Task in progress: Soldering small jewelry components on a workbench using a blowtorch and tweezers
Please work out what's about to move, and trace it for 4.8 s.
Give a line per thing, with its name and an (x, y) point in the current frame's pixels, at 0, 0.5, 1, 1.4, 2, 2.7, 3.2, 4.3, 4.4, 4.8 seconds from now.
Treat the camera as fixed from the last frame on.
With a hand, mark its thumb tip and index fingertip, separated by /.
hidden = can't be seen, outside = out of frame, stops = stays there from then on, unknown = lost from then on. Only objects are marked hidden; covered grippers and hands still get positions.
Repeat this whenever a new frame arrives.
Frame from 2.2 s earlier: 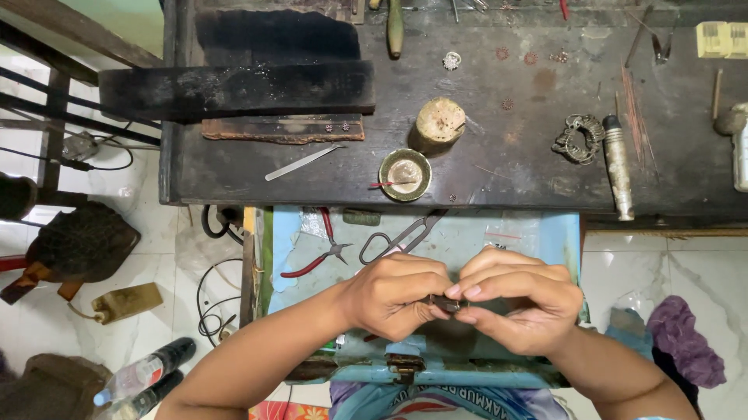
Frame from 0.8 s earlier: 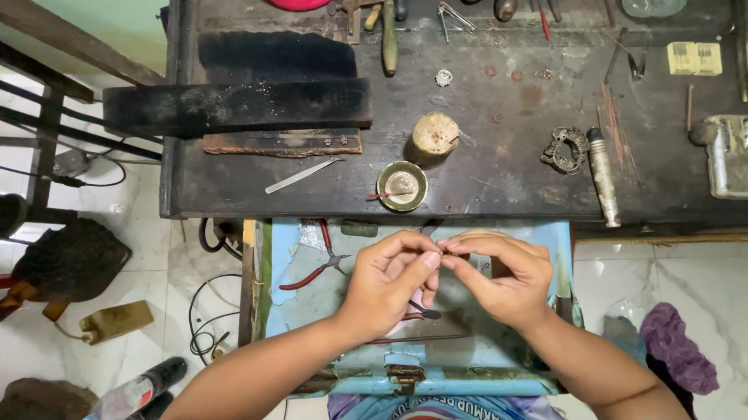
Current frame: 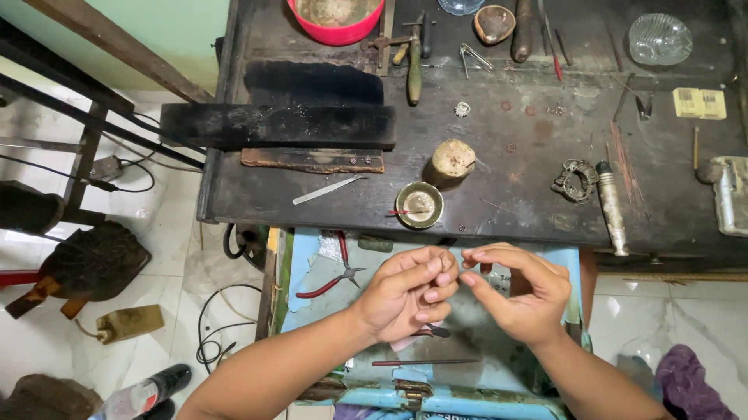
tiny copper wire jewelry component: (444, 265) (451, 271) (449, 266) (437, 250) (447, 273) (452, 272) (451, 271) (451, 277) stops
small copper flower-shaped jewelry setting: (462, 228) (462, 228) (462, 228) (463, 221) (456, 261) (459, 267) (455, 269) (454, 277) stops
left hand: (441, 261)/(452, 265) (447, 269)/(453, 273) (448, 272)/(452, 272) (431, 257)/(434, 254) (444, 275)/(442, 281) (448, 275)/(446, 283) (446, 275)/(449, 278) (447, 281)/(448, 283) stops
right hand: (462, 271)/(475, 260) (468, 269)/(479, 257) (460, 266)/(456, 265) (471, 238)/(467, 221) (463, 270)/(460, 257) (463, 271)/(462, 264) (457, 273)/(459, 266) (455, 280)/(462, 280) stops

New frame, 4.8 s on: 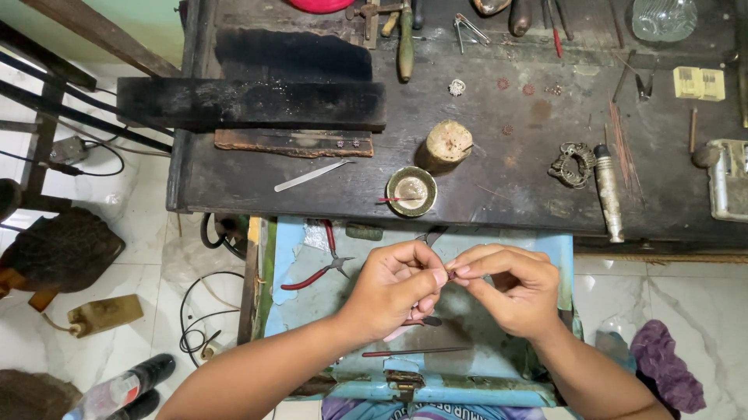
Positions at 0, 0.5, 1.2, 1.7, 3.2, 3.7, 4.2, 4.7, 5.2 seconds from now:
small copper flower-shaped jewelry setting: (452, 274) (457, 272) (460, 279) stops
left hand: (444, 277)/(444, 277) (449, 281)/(445, 280) (454, 289)/(448, 273) (453, 289)/(448, 278) (454, 292)/(451, 282) (453, 292)/(447, 279) (455, 294)/(451, 279) (452, 290)/(449, 279) (452, 287)/(449, 279)
right hand: (455, 276)/(460, 278) (462, 272)/(468, 268) (461, 276)/(464, 275) (463, 279)/(464, 278) stops

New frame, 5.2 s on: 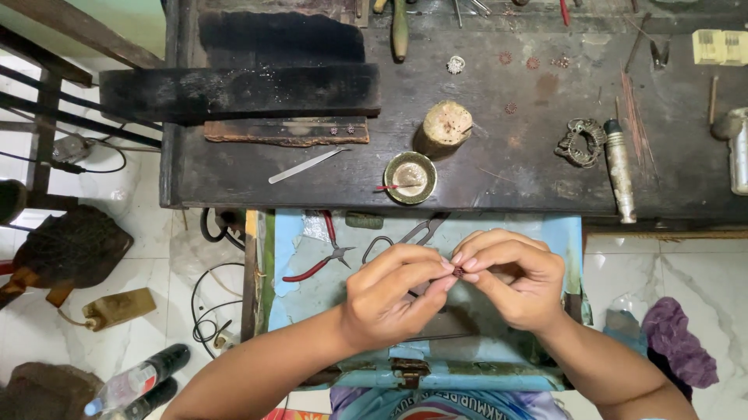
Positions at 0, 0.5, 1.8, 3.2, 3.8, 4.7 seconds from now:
left hand: (449, 276)/(445, 269) (449, 282)/(447, 269) (449, 289)/(448, 275) (451, 277)/(450, 279) (460, 287)/(451, 270) (451, 286)/(451, 269)

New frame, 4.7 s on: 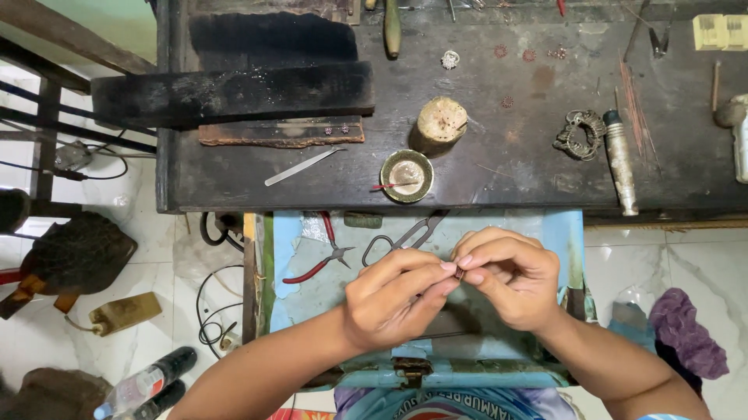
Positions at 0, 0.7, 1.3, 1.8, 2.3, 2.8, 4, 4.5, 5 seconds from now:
small copper flower-shaped jewelry setting: (459, 273) (459, 272) (458, 267) (468, 258) (474, 256) (471, 251) (457, 200) (452, 201) (449, 199)
left hand: (448, 285)/(447, 268) (449, 279)/(448, 267) (451, 278)/(442, 262) (378, 195)/(356, 165) (374, 193)/(366, 179) (373, 192)/(369, 186) (375, 183)/(376, 186) stops
right hand: (469, 274)/(465, 266) (467, 272)/(463, 264) (466, 274)/(462, 260) (474, 262)/(471, 252) (482, 258)/(476, 250) (480, 250)/(473, 247) (461, 206)/(463, 191) (455, 206)/(458, 195) (454, 206)/(457, 195)

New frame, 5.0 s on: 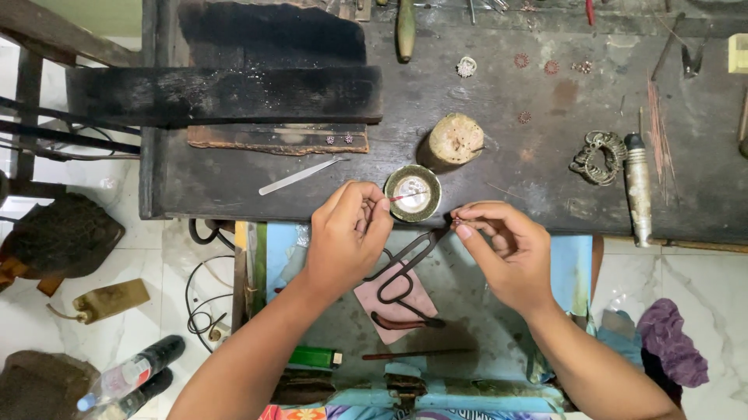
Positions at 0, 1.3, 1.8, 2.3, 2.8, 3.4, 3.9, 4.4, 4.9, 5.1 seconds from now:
thin red-handled applicator stick: (403, 197) (422, 223) (421, 223) (421, 223) (421, 222) (420, 222) (386, 192) (397, 188) stops
left hand: (380, 201)/(381, 205) (395, 218)/(396, 220) (396, 218)/(397, 220) (397, 218)/(398, 221) (396, 218)/(400, 219) (396, 218)/(397, 218) (368, 202)/(362, 202) (378, 191)/(383, 187) stops

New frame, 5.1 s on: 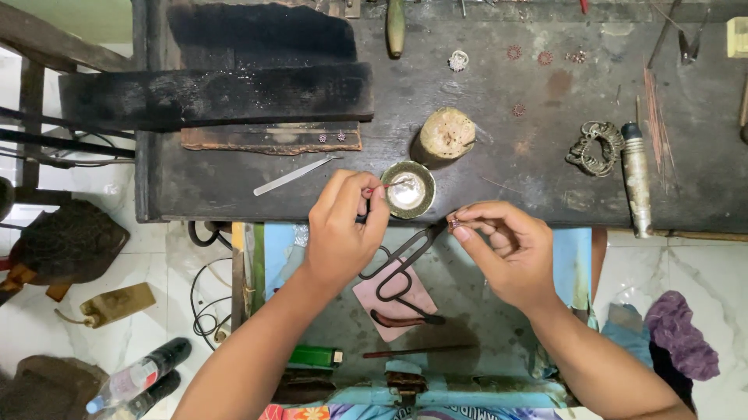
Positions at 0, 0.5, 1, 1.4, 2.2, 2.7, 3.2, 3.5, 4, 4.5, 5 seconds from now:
thin red-handled applicator stick: (393, 184) (412, 216) (420, 222) (421, 222) (421, 222) (401, 206) (391, 189) (392, 186) (392, 185) (418, 218) (420, 220)
left hand: (375, 187)/(379, 188) (391, 215)/(395, 214) (399, 219)/(404, 218) (399, 220)/(404, 219) (398, 220)/(403, 219) (383, 205)/(388, 204) (376, 194)/(378, 192) (376, 190)/(378, 189) (376, 190)/(378, 189) (396, 217)/(401, 214) (399, 219)/(404, 216)

